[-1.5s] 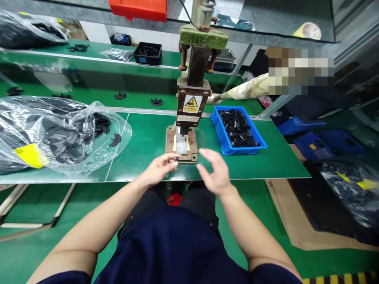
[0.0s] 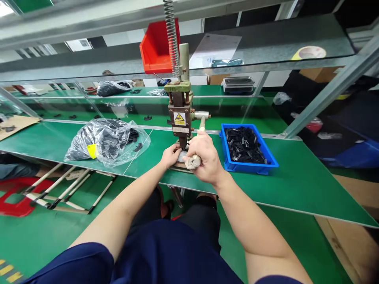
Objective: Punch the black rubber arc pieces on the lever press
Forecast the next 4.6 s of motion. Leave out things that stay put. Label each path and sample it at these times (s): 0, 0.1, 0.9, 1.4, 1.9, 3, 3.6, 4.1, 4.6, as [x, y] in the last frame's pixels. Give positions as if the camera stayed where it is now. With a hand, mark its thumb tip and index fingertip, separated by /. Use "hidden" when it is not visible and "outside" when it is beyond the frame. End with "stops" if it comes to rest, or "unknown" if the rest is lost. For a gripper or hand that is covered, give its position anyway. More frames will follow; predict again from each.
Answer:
cloth-wrapped press lever: [201, 134] [201, 135] [207, 136] [211, 138] [205, 138] [206, 139] [209, 139] hidden hidden
black rubber arc piece: [139, 148] [139, 148] [139, 148] [143, 144] [161, 144] [181, 148] stops
right hand: [185, 159]/[189, 158] [185, 160]/[190, 161] [190, 159]/[192, 164] [191, 161]/[195, 165] [187, 156]/[189, 162] [187, 156]/[191, 162] [191, 157]/[193, 164] unknown

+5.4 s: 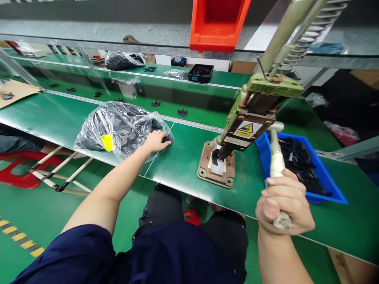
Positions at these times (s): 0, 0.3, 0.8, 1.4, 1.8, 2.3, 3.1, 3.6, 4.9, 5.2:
cloth-wrapped press lever: [277, 162] [278, 162] [280, 164] [279, 164] [277, 164] [274, 163] [275, 164] [289, 154] [367, 136] [367, 136]
black rubber arc piece: [215, 157] [215, 157] [215, 157] [215, 157] [215, 157] [215, 157] [215, 157] [215, 157] [222, 188] [218, 189]
black rubber arc piece: [166, 139] [170, 142] [179, 142] [217, 152] [208, 150] [211, 153] [211, 153] [211, 154] [209, 190] [211, 188]
left hand: [169, 144]/[167, 138] [174, 146]/[170, 141] [181, 147]/[174, 147] [219, 151]/[210, 155] [210, 151]/[205, 154] [215, 155]/[209, 155] [218, 157]/[207, 154] [216, 156]/[211, 155] [223, 184]/[212, 183] [216, 179]/[209, 171]
right hand: [267, 197]/[265, 204] [266, 196]/[265, 204] [266, 199]/[265, 205] [268, 200]/[265, 207] [269, 200]/[266, 205] [269, 199]/[267, 205] [271, 201]/[267, 207] [309, 189]/[310, 181] [219, 191]/[220, 187] [221, 196]/[221, 190]

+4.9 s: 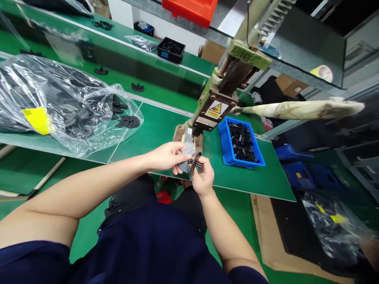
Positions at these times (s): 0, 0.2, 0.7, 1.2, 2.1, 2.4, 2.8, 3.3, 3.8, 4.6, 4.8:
cloth-wrapped press lever: [291, 110] [291, 110] [291, 110] [291, 110] [291, 110] [291, 110] [291, 110] [291, 110] [291, 110] [250, 134] [238, 137]
black rubber arc piece: [194, 163] [190, 164] [192, 168] [169, 118] [167, 97] stops
black rubber arc piece: [185, 163] [187, 162] [194, 167] [168, 117] [167, 97] stops
small black clip strip: [198, 164] [200, 165] [181, 131] [171, 113] [168, 94] stops
small black clip strip: hidden hidden hidden hidden hidden [249, 152] [247, 162] [211, 174] [202, 155] [197, 137] [194, 137]
left hand: [196, 158]/[186, 158] [191, 154]/[184, 148] [198, 160]/[191, 157] [168, 112]/[163, 114] [170, 134]/[166, 133] [170, 134]/[166, 134] [170, 136]/[166, 134] [193, 180]/[193, 173] [191, 159]/[188, 156] [189, 140]/[188, 141] [189, 141]/[189, 141]
right hand: [192, 165]/[193, 161] [193, 169]/[194, 164] [196, 170]/[196, 166] [208, 172]/[207, 167] [235, 150]/[237, 149] [242, 148]/[244, 147] [235, 165]/[235, 162] [201, 178]/[201, 175] [212, 170]/[211, 162] [235, 161]/[239, 169] [224, 168]/[227, 172]

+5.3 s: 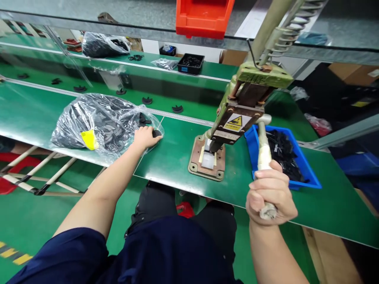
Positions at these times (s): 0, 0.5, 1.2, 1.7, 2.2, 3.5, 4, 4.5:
black rubber arc piece: [157, 133] [166, 134] [204, 147] [206, 147] [210, 151] stops
black rubber arc piece: [157, 138] [157, 138] [157, 138] [157, 138] [157, 138] [169, 136] [201, 144] [203, 146]
left hand: [161, 136]/[153, 131] [166, 137]/[165, 136] [209, 150]/[201, 148] [213, 153]/[204, 148] [207, 161]/[207, 157] [175, 140]/[165, 139] [205, 147]/[200, 146] [206, 151]/[202, 148]

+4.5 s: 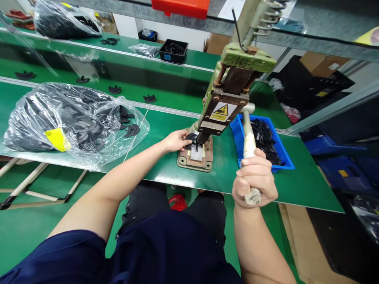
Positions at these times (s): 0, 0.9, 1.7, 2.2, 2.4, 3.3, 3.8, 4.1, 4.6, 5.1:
cloth-wrapped press lever: [250, 143] [249, 144] [249, 143] [332, 106] stops
black rubber arc piece: [197, 144] [197, 144] [197, 144] [188, 151] [190, 163] [201, 176] [197, 178] [194, 184] [179, 159] [176, 101]
black rubber arc piece: [191, 138] [192, 138] [191, 139] [179, 149] [178, 163] [188, 182] [189, 179] [193, 185] [178, 160] [176, 101]
small black clip strip: hidden hidden hidden hidden [196, 164] [207, 176] [203, 178] [197, 160] [187, 130] [176, 98]
left hand: [194, 143]/[190, 140] [196, 142]/[190, 140] [197, 143]/[189, 141] [188, 148]/[179, 149] [189, 161]/[179, 160] [202, 172]/[193, 172] [198, 168]/[189, 169] [196, 173]/[187, 177] [182, 153]/[177, 157] [176, 105]/[174, 109]
right hand: [242, 179]/[239, 182] [242, 180]/[239, 183] [240, 178]/[240, 183] [253, 143]/[282, 128] [192, 169]/[196, 159] [196, 176]/[198, 174] [199, 180]/[198, 175] [196, 184]/[194, 180] [204, 182]/[204, 173] [224, 188]/[222, 183]

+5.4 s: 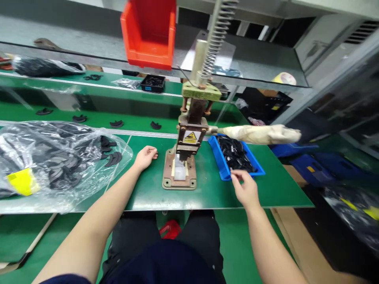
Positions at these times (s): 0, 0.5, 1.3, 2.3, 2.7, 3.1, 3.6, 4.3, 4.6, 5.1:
cloth-wrapped press lever: [255, 134] [255, 134] [255, 134] [255, 134] [247, 144] [216, 159] [212, 158] [213, 159] [215, 160] [216, 161]
black rubber arc piece: [117, 159] [117, 159] [117, 159] [117, 159] [117, 159] [117, 159] [125, 153] [123, 152] [162, 160] [173, 160]
small black clip strip: hidden hidden [199, 198] [176, 164] [179, 164] [178, 165] [177, 164] [177, 164] [177, 164] hidden
left hand: [159, 150]/[156, 151] [163, 166]/[159, 167] [171, 192]/[171, 185] [170, 165]/[172, 164] [172, 167]/[178, 165] [172, 165]/[177, 165] [130, 156]/[128, 151] [129, 157]/[123, 158] [164, 163]/[158, 163] [180, 162]/[172, 161]
right hand: [232, 175]/[230, 173] [227, 156]/[231, 153] [197, 201]/[199, 197] [247, 159]/[252, 138] [265, 153]/[244, 139] [213, 190]/[216, 197] [209, 190]/[206, 194] [209, 192]/[209, 196] stops

